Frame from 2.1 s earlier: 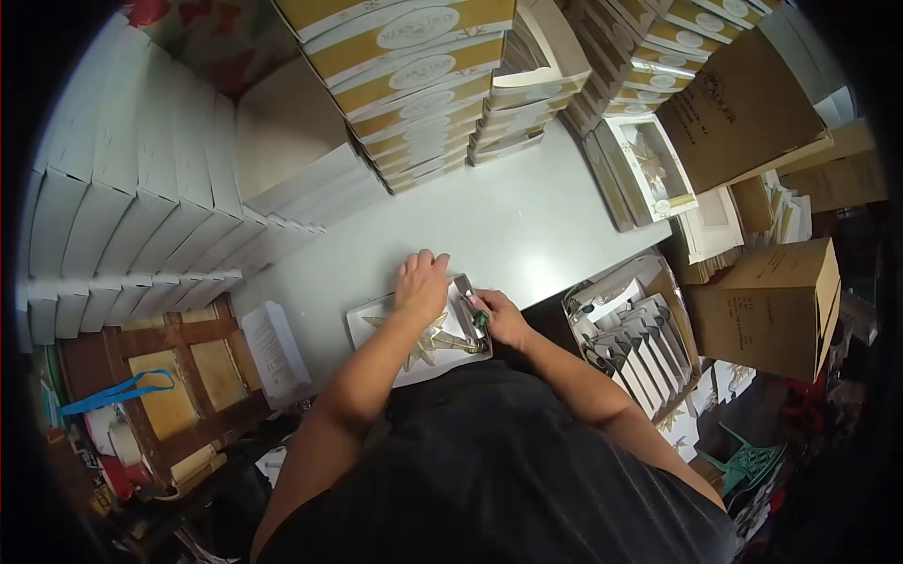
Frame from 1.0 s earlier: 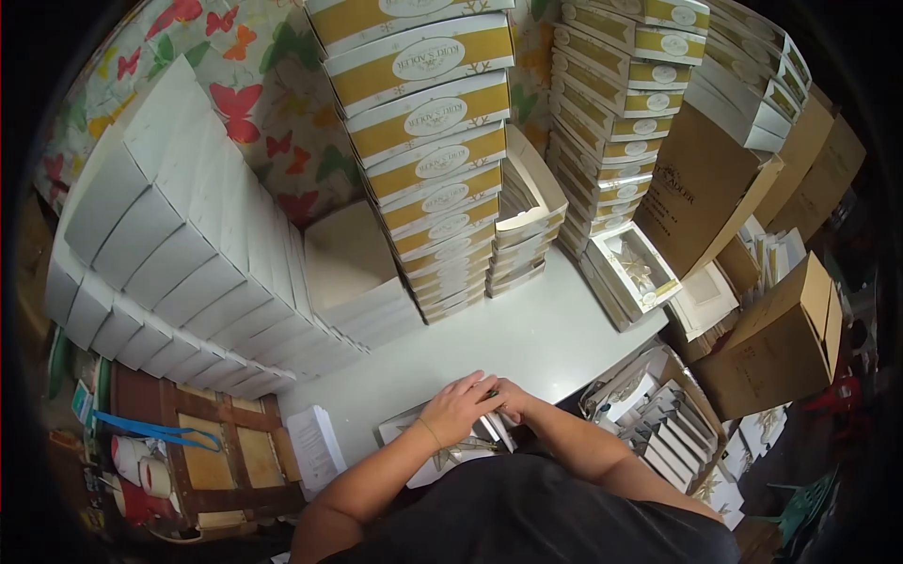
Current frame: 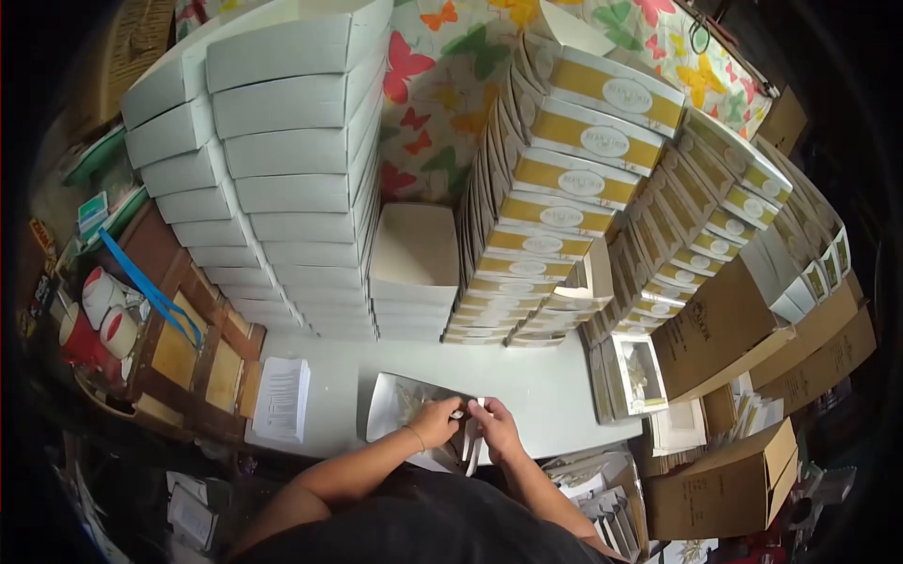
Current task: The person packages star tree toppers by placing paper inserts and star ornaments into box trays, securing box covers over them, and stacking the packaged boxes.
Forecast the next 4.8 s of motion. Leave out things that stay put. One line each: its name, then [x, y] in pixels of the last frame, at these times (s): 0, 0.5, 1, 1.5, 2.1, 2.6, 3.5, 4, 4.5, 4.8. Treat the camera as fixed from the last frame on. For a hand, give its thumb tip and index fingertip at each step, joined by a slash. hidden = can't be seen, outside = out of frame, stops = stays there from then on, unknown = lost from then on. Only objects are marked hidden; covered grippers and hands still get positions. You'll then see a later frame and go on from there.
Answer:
white box tray with gold star topper: [420, 423] [401, 427] [418, 417] [434, 421] [445, 410] [458, 407] [434, 385] [418, 391] [420, 390] [429, 388]
white and gold window lid: [586, 276] [586, 276] [586, 276] [586, 276] [586, 276] [586, 276] [586, 276] [584, 269] [638, 265] [608, 380]
left hand: [455, 421]/[456, 414] [440, 415]/[437, 408] [442, 411]/[447, 405] [461, 393]/[461, 398] [455, 387]/[458, 388] [467, 379]/[464, 376] [477, 405]/[467, 394] [442, 442]/[440, 433] [456, 444]/[450, 433] [475, 426]/[460, 399]
right hand: [476, 404]/[470, 410] [451, 406]/[451, 403] [467, 397]/[466, 395] [481, 387]/[479, 388] [468, 393]/[465, 388] [480, 387]/[482, 386] [488, 401]/[488, 393] [610, 262]/[620, 253] [633, 277]/[633, 277] [579, 361]/[575, 350]

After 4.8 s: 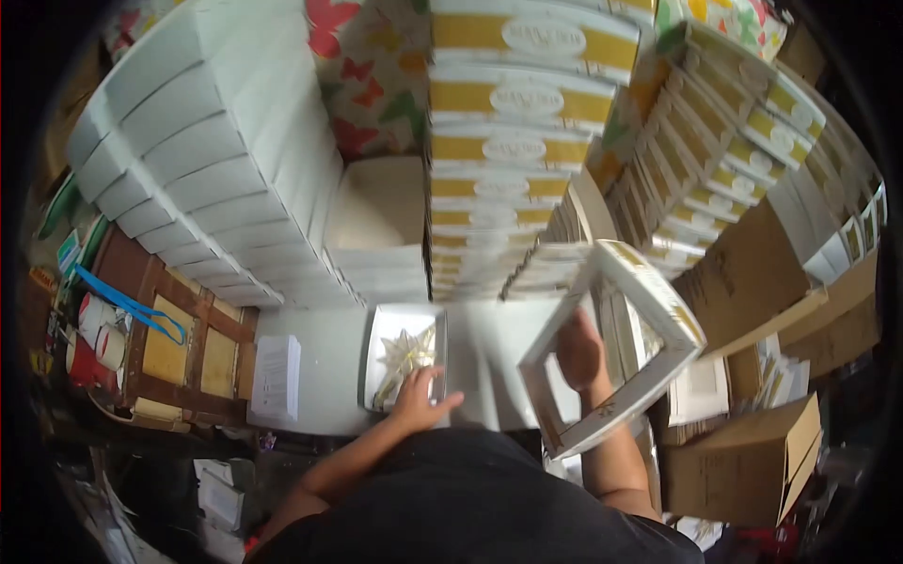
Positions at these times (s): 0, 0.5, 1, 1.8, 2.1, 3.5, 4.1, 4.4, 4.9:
white box tray with gold star topper: [405, 358] [388, 348] [405, 362] [426, 425] [426, 430] [647, 348] [663, 326] stops
white and gold window lid: [610, 347] [457, 361] [410, 361] [423, 424] [426, 428] [651, 342] [669, 323] stops
white box tray: [378, 209] [378, 209] [378, 209] [378, 209] [378, 209] [378, 209] [378, 209] [378, 217] [409, 360]
left hand: [456, 399]/[441, 369] [418, 398]/[421, 379] [380, 377]/[369, 382] [400, 397]/[397, 380] [413, 402]/[407, 387] [460, 403]/[446, 368] [389, 296]/[381, 263] [373, 273]/[370, 269] [389, 388]/[386, 377]
right hand: [569, 326]/[565, 312] [530, 370]/[500, 362] [432, 393]/[445, 380] [451, 360]/[446, 365] [455, 373]/[449, 376] [670, 386]/[669, 387] [674, 344]/[667, 359] [590, 399]/[587, 398] [443, 392]/[447, 390]

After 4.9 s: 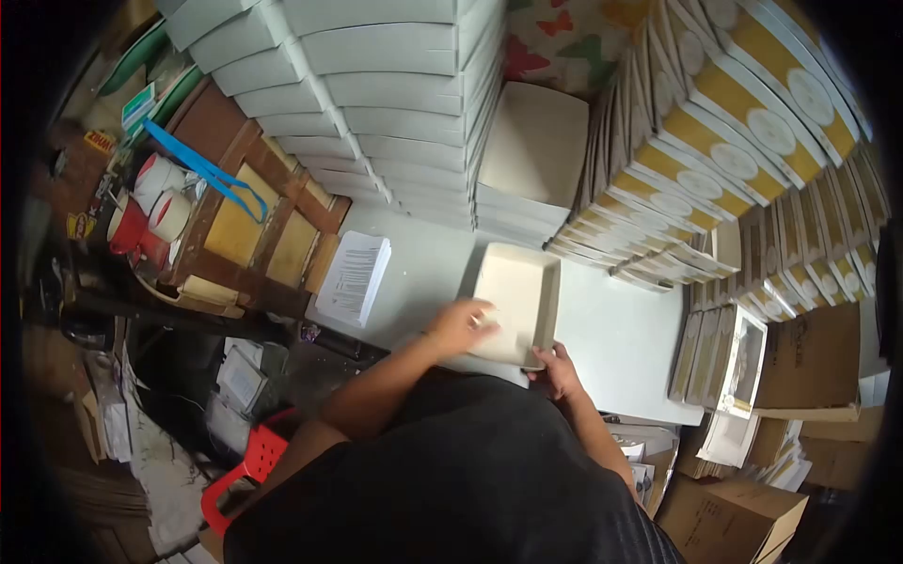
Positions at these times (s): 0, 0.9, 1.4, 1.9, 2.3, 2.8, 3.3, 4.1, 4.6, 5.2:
white box tray: [514, 305] [515, 311] [513, 310] [511, 312] [512, 314] [496, 315] [491, 311] [509, 316] [523, 317] [518, 327]
printed paper sheet: hidden [355, 274] [354, 275] [513, 309] [512, 307] [512, 314] [502, 310] [514, 307] [518, 306] hidden
gold star topper on white card insert: hidden hidden hidden hidden hidden hidden hidden [650, 471] [605, 385] [533, 329]
left hand: [489, 329]/[487, 315] [357, 309]/[353, 306] [349, 311]/[347, 308] [515, 344]/[512, 343] [502, 356]/[496, 332] [501, 368]/[519, 328] [491, 361]/[511, 324] [502, 370]/[514, 324] [543, 337]/[550, 341] [495, 374]/[487, 334]
right hand: [537, 349]/[537, 346] [535, 354]/[536, 354] [532, 354]/[533, 354] [530, 357]/[534, 354] [529, 366]/[536, 359] [595, 503]/[602, 509] [597, 469]/[605, 471] [654, 483]/[656, 480] [583, 470]/[592, 429] [503, 383]/[504, 371]

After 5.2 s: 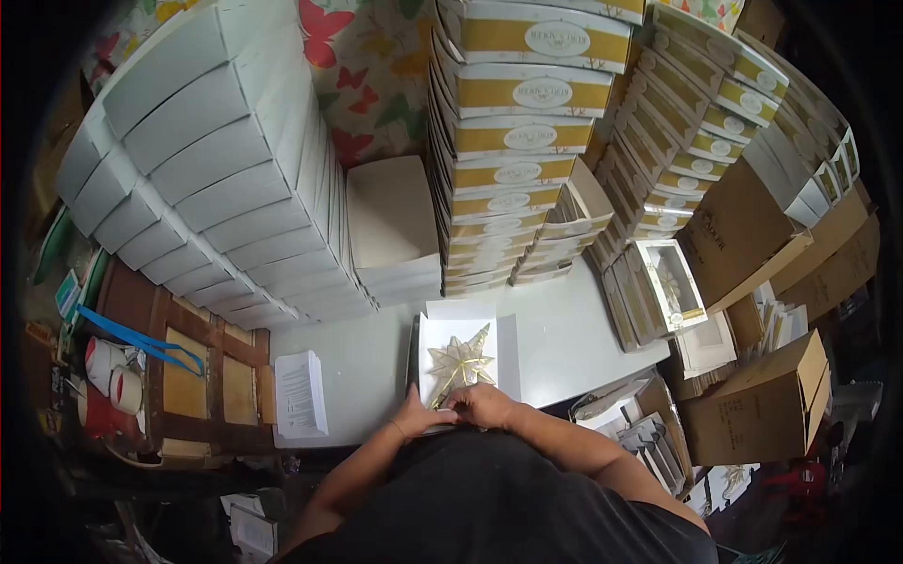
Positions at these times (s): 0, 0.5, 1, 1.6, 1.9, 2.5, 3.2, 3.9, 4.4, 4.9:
white box tray: [449, 369] [444, 374] [447, 375] [436, 394] [431, 404] [429, 413] [448, 406] [449, 398] [428, 368] [428, 361]
gold star topper on white card insert: [461, 364] [452, 360] [454, 363] [438, 383] [427, 400] [424, 413] [450, 408] [448, 401] [446, 388] [432, 367]
left hand: [451, 417]/[428, 389] [447, 420]/[418, 387] [447, 422]/[419, 384] [426, 440]/[394, 400] [394, 349]/[389, 328] [384, 374]/[382, 371] [428, 391]/[419, 362] [429, 382]/[431, 371] [427, 387]/[430, 377] [409, 364]/[411, 353]
right hand: [460, 420]/[455, 411] [509, 398]/[509, 386] [476, 305]/[494, 301] [468, 351]/[477, 337] [456, 353]/[449, 347] [451, 360]/[451, 351] [481, 393]/[492, 373] [506, 348]/[519, 340] [482, 367]/[482, 353] [476, 363]/[475, 354]

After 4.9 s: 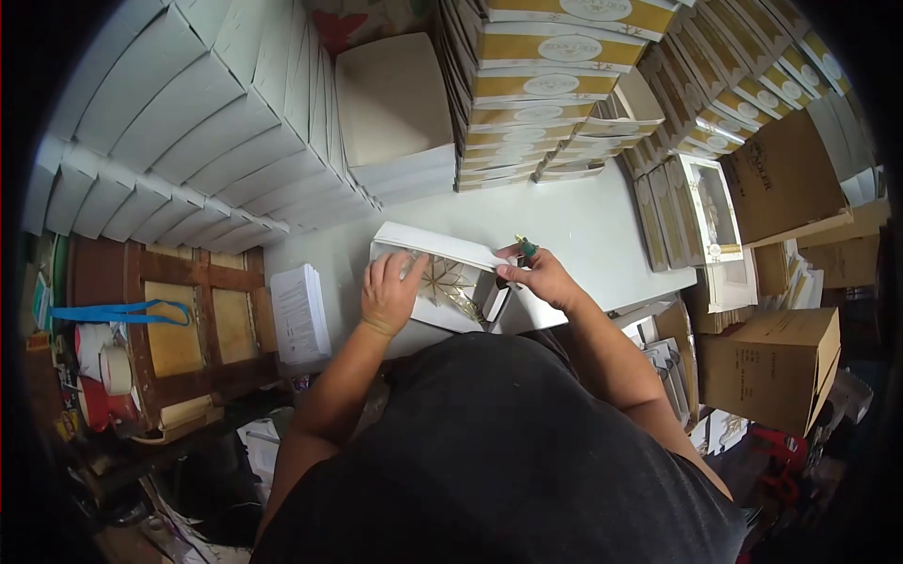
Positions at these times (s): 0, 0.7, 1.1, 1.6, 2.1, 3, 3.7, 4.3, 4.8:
white box tray: [442, 276] [441, 287] [444, 290] [448, 309] [441, 311] [461, 315] [483, 341] [463, 340] [471, 322]
gold star topper on white card insert: [446, 282] [439, 291] [445, 300] [457, 325] [454, 329] [454, 316] [476, 340] [468, 343] [468, 323]
left hand: [418, 279]/[421, 266] [413, 268]/[419, 253] [414, 281]/[424, 264] [409, 311]/[414, 299] [408, 350]/[411, 341] [422, 290]/[424, 288] [531, 305]/[534, 297] [507, 305]/[513, 288] [467, 273]/[473, 256]
right hand: [498, 278]/[497, 265] [507, 284]/[507, 264] [496, 295]/[498, 264] [501, 305]/[494, 280] [505, 321]/[493, 291] [519, 277]/[533, 260] [544, 287]/[528, 299] [509, 302]/[508, 307] [499, 282]/[505, 293]

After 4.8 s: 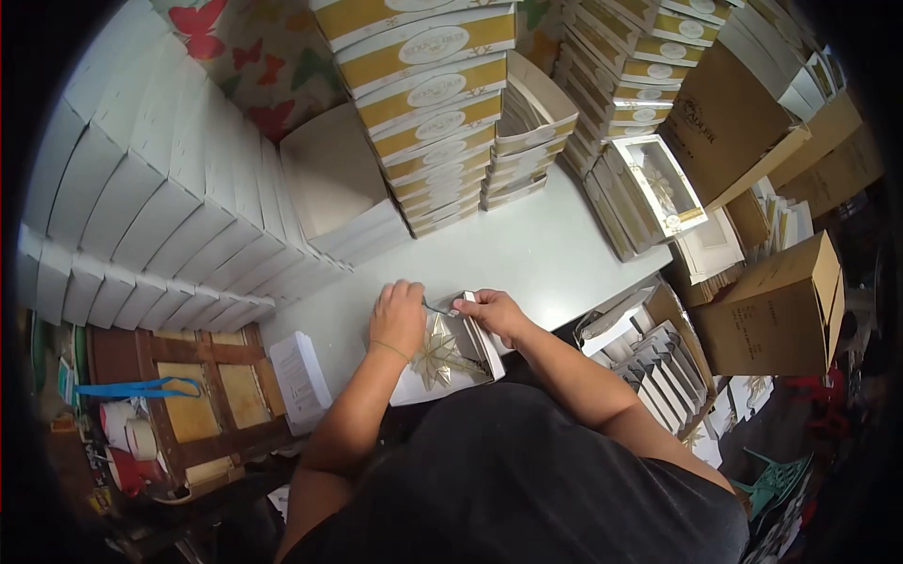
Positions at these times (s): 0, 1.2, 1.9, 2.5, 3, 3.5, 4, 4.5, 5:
white box tray: [439, 352] [433, 341] [424, 315] [445, 332] [448, 340] [454, 325] [441, 300] [476, 320] [476, 320]
gold star topper on white card insert: [436, 354] [438, 360] [418, 322] hidden hidden hidden [439, 300] [442, 311] [442, 311]
white and gold window lid: [532, 106] [532, 106] [532, 106] [532, 106] [532, 106] [532, 106] [532, 106] [549, 76] [487, 289]
left hand: [423, 310]/[425, 294] [458, 319]/[454, 311] [436, 294]/[436, 282] [443, 288]/[445, 285] [428, 296]/[438, 294] [443, 297]/[444, 296] [490, 354]/[483, 323] [574, 115]/[571, 108] [424, 346]/[425, 324]
right hand: [457, 311]/[466, 320] [458, 300]/[463, 308] [459, 269]/[458, 275] [461, 276]/[461, 277] [452, 299]/[444, 293] [460, 301]/[464, 299] [571, 325]/[567, 328] [616, 301]/[608, 300] [534, 316]/[532, 295]

